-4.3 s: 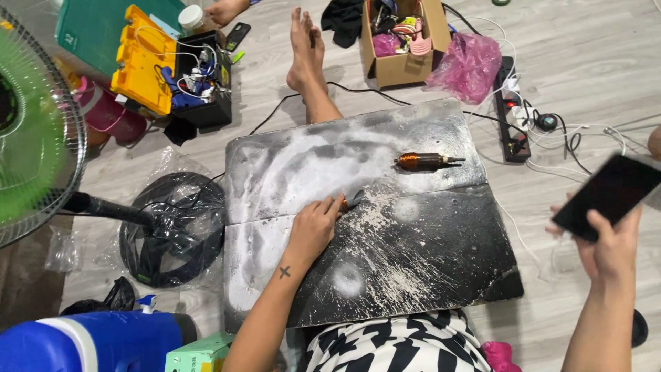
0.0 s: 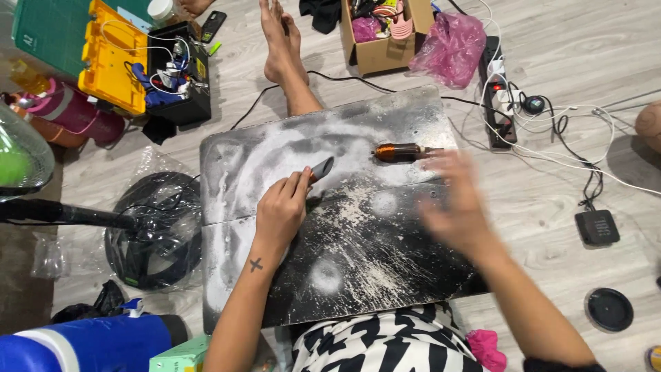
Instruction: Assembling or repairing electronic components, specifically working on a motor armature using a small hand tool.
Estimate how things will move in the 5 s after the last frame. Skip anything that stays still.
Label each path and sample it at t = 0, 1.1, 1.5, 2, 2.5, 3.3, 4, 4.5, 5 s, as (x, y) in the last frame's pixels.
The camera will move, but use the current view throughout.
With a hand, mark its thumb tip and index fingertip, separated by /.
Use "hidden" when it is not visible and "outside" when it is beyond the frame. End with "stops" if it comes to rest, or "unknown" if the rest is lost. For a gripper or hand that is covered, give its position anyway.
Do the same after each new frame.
gray angled-cut tube wound with copper wire: (312, 176) (321, 211) (307, 183) (309, 197) (328, 217) (327, 232) (301, 185) (326, 233) (308, 187)
left hand: (307, 184)/(308, 167) (311, 222)/(312, 204) (302, 198)/(296, 187) (304, 210)/(300, 196) (321, 225)/(320, 214) (319, 238)/(317, 230) (299, 198)/(290, 181) (317, 240)/(318, 223) (305, 202)/(300, 187)
right hand: (440, 190)/(438, 160) (319, 173)/(320, 174) (319, 201)/(315, 198) (332, 190)/(324, 188) (334, 188)/(331, 188) (336, 195)/(332, 192) (328, 203)/(324, 200) (333, 196)/(330, 196) (330, 203)/(327, 201)

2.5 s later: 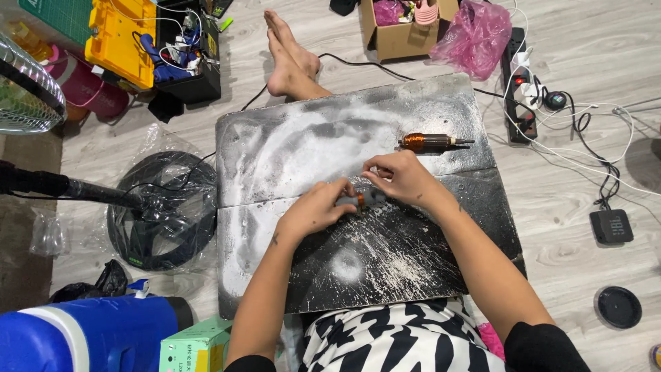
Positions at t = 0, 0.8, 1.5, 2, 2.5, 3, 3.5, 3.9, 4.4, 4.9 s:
gray angled-cut tube wound with copper wire: (359, 200) (359, 216) (335, 165) (359, 217) (342, 168) (360, 216) (338, 163) (354, 210) (355, 197) (348, 180)
left hand: (352, 208)/(351, 197) (351, 222)/(348, 214) (333, 179)/(324, 161) (350, 224)/(350, 207) (338, 184)/(333, 168) (353, 222)/(350, 205) (338, 179)/(331, 165) (347, 218)/(349, 204) (351, 207)/(348, 195) (346, 192)/(341, 180)
right hand: (366, 172)/(362, 171) (367, 179)/(363, 176) (359, 186)/(353, 184) (364, 180)/(361, 179) stops

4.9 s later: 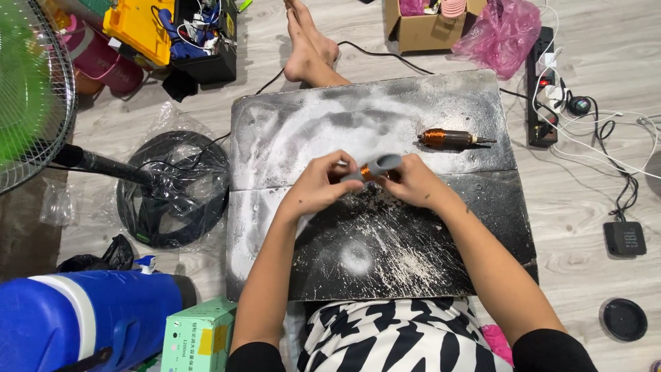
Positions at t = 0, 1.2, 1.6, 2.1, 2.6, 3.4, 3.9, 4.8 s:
gray angled-cut tube wound with copper wire: (365, 173) (367, 179) (377, 218) (356, 156) (376, 216) (354, 156) (349, 155) (355, 155)
left hand: (362, 185)/(357, 172) (362, 188)/(357, 180) (369, 221)/(364, 217) (354, 172)/(348, 170) (366, 223)/(362, 218) (351, 167)/(347, 151) (349, 163)/(356, 150) (354, 163)/(359, 150)

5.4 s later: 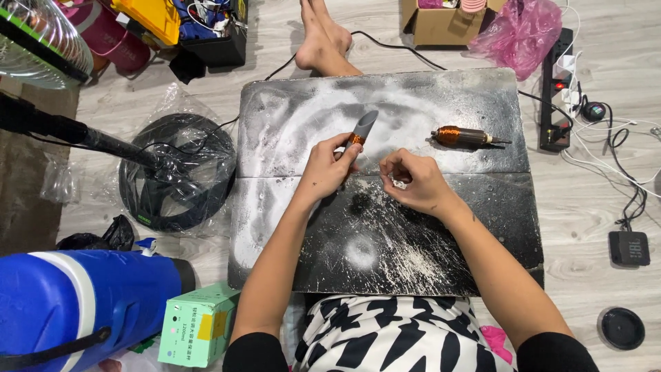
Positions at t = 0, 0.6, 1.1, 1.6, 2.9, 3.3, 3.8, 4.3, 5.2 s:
gray angled-cut tube wound with copper wire: (356, 139) (352, 138) (356, 141) (351, 138) (380, 177) (368, 152) (381, 210) (371, 160) (376, 182)
left hand: (355, 149)/(359, 137) (351, 147)/(355, 135) (356, 151)/(359, 139) (350, 147)/(354, 135) (375, 185)/(371, 155) (367, 163)/(363, 142) (374, 215)/(372, 188) (369, 168)/(365, 149) (371, 187)/(366, 177)

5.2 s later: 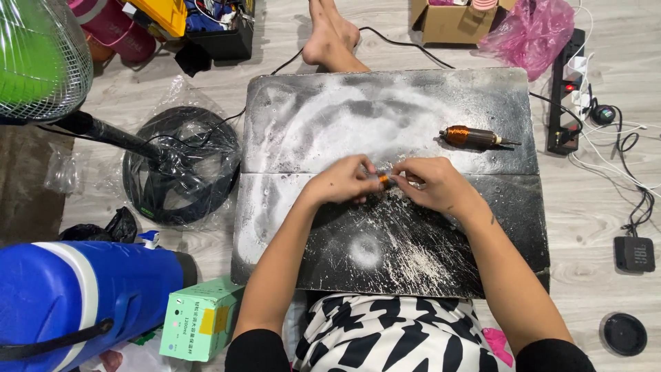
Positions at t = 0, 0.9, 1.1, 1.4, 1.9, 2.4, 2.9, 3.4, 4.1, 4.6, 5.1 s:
gray angled-cut tube wound with copper wire: (383, 181) (389, 205) (383, 171) (374, 154) stops
smartphone with white charging cable: hidden hidden hidden hidden outside outside outside outside (634, 207) outside outside
left hand: (378, 186)/(373, 176) (381, 206)/(378, 191) (380, 176)/(375, 166) (372, 160)/(374, 149) stops
right hand: (397, 177)/(394, 172) (397, 180)/(390, 173) (395, 181)/(390, 177) (390, 174)/(390, 171) (487, 180)/(485, 153) outside outside outside/(653, 206) (629, 238)/(635, 197) outside outside

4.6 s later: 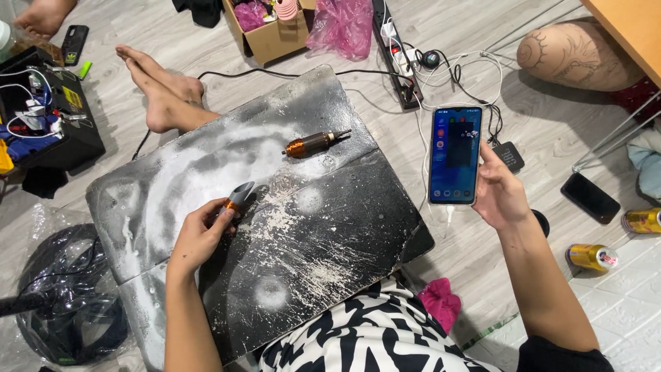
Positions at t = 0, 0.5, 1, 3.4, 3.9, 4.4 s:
gray angled-cut tube wound with copper wire: (232, 206) (231, 206) (232, 206) (228, 207) (230, 208) (208, 205)
smartphone with white charging cable: (454, 156) (467, 153) (470, 151) hidden hidden hidden
left hand: (230, 213)/(232, 202) (231, 213)/(233, 203) (230, 213)/(232, 203) (226, 215)/(231, 203) (229, 216)/(233, 202) (209, 217)/(208, 198)
right hand: (483, 172)/(464, 130) (491, 172)/(474, 136) (491, 151)/(481, 135) unknown

